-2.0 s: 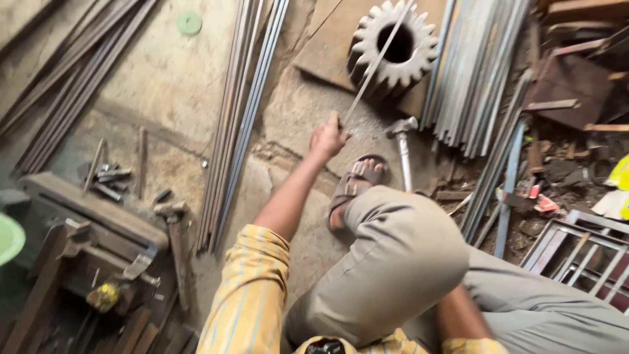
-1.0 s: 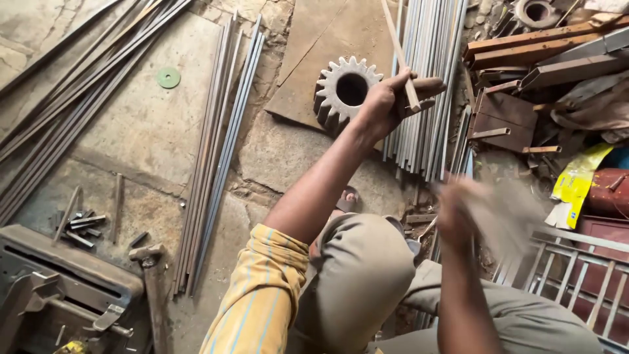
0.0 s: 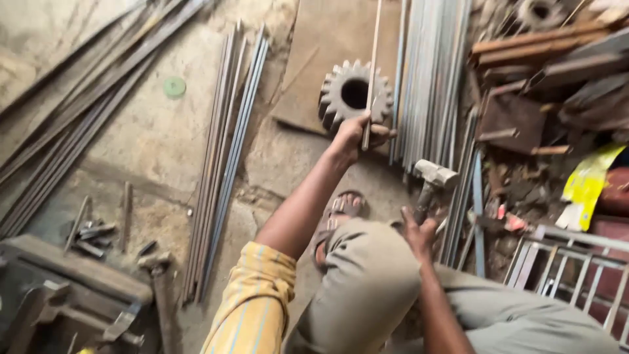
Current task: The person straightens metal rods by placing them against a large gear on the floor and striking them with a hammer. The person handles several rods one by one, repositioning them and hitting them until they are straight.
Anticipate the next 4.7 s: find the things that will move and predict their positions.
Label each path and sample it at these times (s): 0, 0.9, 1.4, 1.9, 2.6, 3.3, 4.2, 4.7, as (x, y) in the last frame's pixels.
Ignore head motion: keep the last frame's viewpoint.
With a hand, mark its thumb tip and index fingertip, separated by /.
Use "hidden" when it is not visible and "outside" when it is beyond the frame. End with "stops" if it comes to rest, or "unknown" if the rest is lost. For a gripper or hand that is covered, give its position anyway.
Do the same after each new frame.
steel-handled hammer: (428, 194) (438, 197) (396, 214) (386, 215) (415, 167) (392, 132) (375, 131) (373, 134)
thin metal rod: (374, 59) (392, 52) (376, 76) (420, 64) hidden hidden hidden hidden
left hand: (366, 114)/(383, 129) (382, 116)/(389, 124) (333, 163)/(328, 162) (405, 143)/(400, 135) (325, 119)/(317, 115) (242, 177)/(223, 165) (197, 222)/(181, 220) (192, 218)/(175, 214)
right hand: (403, 209)/(408, 228) (410, 209)/(414, 217) (379, 229)/(384, 241) (373, 228)/(380, 239) (394, 189)/(401, 198) (380, 139)/(384, 138) (375, 149)/(373, 151) (374, 162)/(377, 146)

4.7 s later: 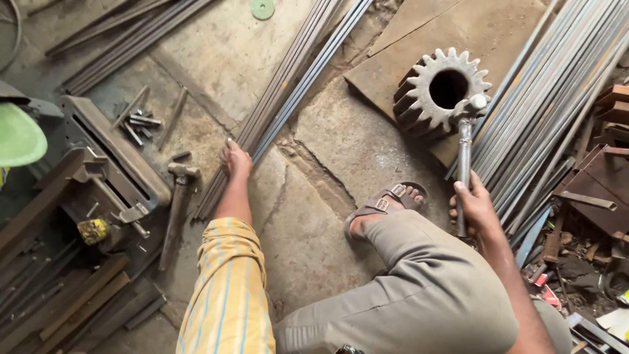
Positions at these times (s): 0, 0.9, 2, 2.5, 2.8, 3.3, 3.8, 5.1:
steel-handled hammer: (465, 152) (458, 165) (460, 146) (459, 178) (457, 165) (459, 166) (535, 102) (600, 71)
thin metal rod: hidden (441, 94) (614, 79) (508, 80) (447, 97) (440, 106) (361, 133) (314, 162)
left hand: (246, 153)/(232, 143) (411, 145)/(416, 133) (615, 95)/outside (494, 106)/(484, 125) (370, 158)/(362, 168) (406, 127)/(396, 126) (351, 139)/(347, 142) (297, 176)/(294, 178)
right hand: (457, 184)/(466, 167) (451, 192)/(453, 183) (454, 189)/(450, 193) (454, 191)/(453, 184) (453, 187)/(448, 192) (456, 191)/(448, 200) (515, 152)/(491, 158) (560, 106)/(531, 104)

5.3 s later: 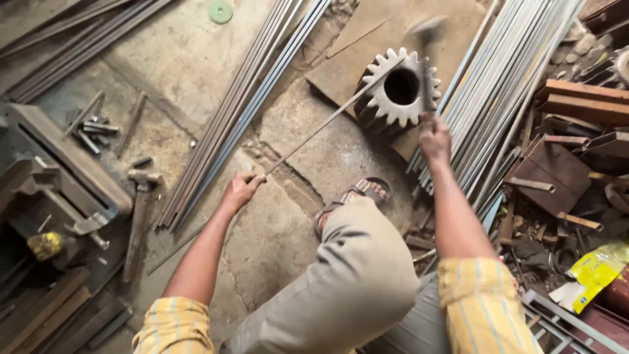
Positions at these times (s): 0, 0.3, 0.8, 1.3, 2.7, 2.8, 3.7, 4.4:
steel-handled hammer: (428, 79) (477, 39) (443, 100) (438, 133) (442, 137) (443, 136) (469, 59) (481, 45)
thin metal rod: (282, 159) (274, 165) (275, 174) (378, 104) (377, 96) (374, 100) (315, 155) (313, 151)
left hand: (263, 175)/(262, 178) (256, 183)/(255, 186) (262, 189)/(262, 190) (354, 148)/(357, 151) (340, 138)/(339, 151) (324, 154)/(324, 165) (244, 227)/(240, 234) (238, 232)/(232, 249)
right hand: (429, 103)/(424, 120) (473, 74)/(451, 96) (437, 124)/(431, 145) (437, 156)/(433, 176) (439, 161)/(434, 181) (442, 158)/(434, 177) (465, 92)/(450, 117) (471, 82)/(452, 102)

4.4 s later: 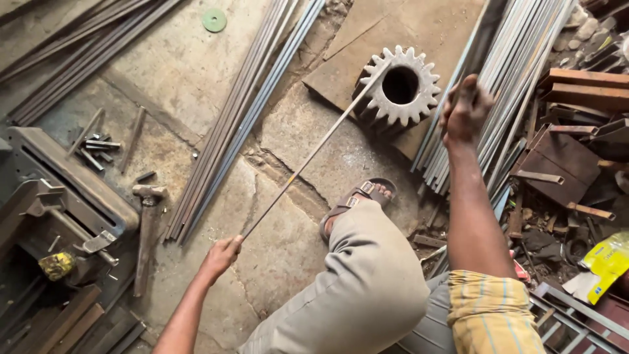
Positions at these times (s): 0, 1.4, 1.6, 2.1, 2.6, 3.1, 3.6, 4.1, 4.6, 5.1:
steel-handled hammer: (485, 39) (508, 42) (490, 37) (445, 116) (448, 122) (450, 92) (450, 92) (446, 101) (445, 133) (454, 109)
thin metal rod: (314, 152) (322, 148) (322, 146) (355, 108) (422, 65) (509, 48) (509, 44) (506, 46) (421, 83) (371, 90)
left hand: (241, 236)/(236, 253) (251, 233)/(250, 249) (250, 235)/(249, 249) (290, 196)/(291, 198) (390, 137)/(395, 143) (510, 91)/(539, 103) (512, 74)/(527, 102) (526, 64)/(536, 103) (422, 109)/(420, 122) (303, 176)/(297, 175)
right hand: (474, 79)/(455, 100) (495, 76)/(470, 99) (474, 77)/(450, 93) (445, 140)/(443, 156) (444, 150)/(443, 165) (437, 162)/(440, 167) (439, 159)/(442, 167) (438, 157)/(440, 170) (442, 156)/(440, 177) (454, 145)/(442, 160)

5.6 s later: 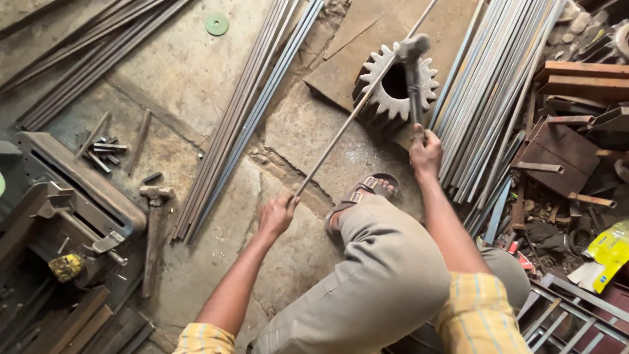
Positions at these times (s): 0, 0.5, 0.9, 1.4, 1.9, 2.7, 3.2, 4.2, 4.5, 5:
steel-handled hammer: (415, 93) (402, 118) (405, 119) (404, 97) (410, 131) (408, 123) (411, 132) (466, 116) (533, 53) (494, 83)
thin metal rod: (364, 100) (418, 88) (463, 82) (419, 91) (382, 62) (331, 90) (305, 171) (315, 174) (302, 189) (297, 193)
left hand: (299, 196)/(293, 194) (412, 145)/(422, 156) (468, 120)/(497, 138) (409, 103)/(435, 122) (341, 145)/(334, 156) (244, 135)/(277, 133) (289, 176)/(315, 186) (328, 159)/(325, 164) (331, 159)/(319, 180) (326, 160)/(317, 173)
right hand: (416, 124)/(413, 141) (426, 156)/(413, 158) (415, 169)/(417, 156) (423, 161)/(412, 181) (421, 151)/(407, 175) (420, 148)/(406, 171) (401, 162)/(405, 176) (458, 160)/(467, 156) (491, 106)/(505, 106) (477, 134)/(486, 133)

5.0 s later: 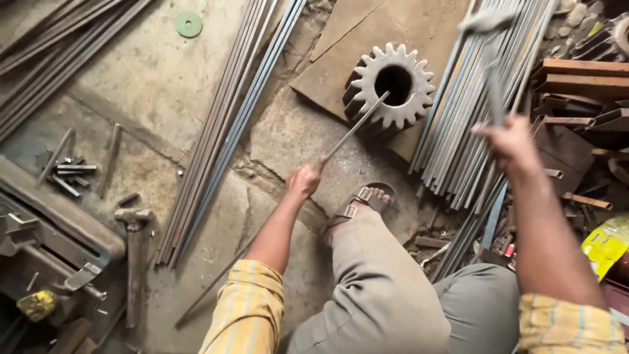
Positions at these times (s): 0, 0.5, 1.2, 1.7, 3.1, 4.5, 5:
steel-handled hammer: (494, 79) (444, 101) (432, 115) (484, 90) (408, 134) (377, 164) (415, 147)
thin metal rod: (293, 194) (292, 195) (284, 198) (262, 226) (392, 81) hidden hidden
left hand: (322, 159)/(313, 171) (322, 160)/(311, 171) (319, 162)/(307, 168) (288, 204)/(279, 214) (296, 159)/(292, 165) (437, 148)/(428, 136) (308, 98)/(304, 104)
right hand: (478, 131)/(486, 129) (453, 149)/(461, 135) (433, 166)/(442, 154) (454, 145)/(455, 144) (400, 158)/(397, 165) (368, 174)/(365, 180) (402, 162)/(397, 168)

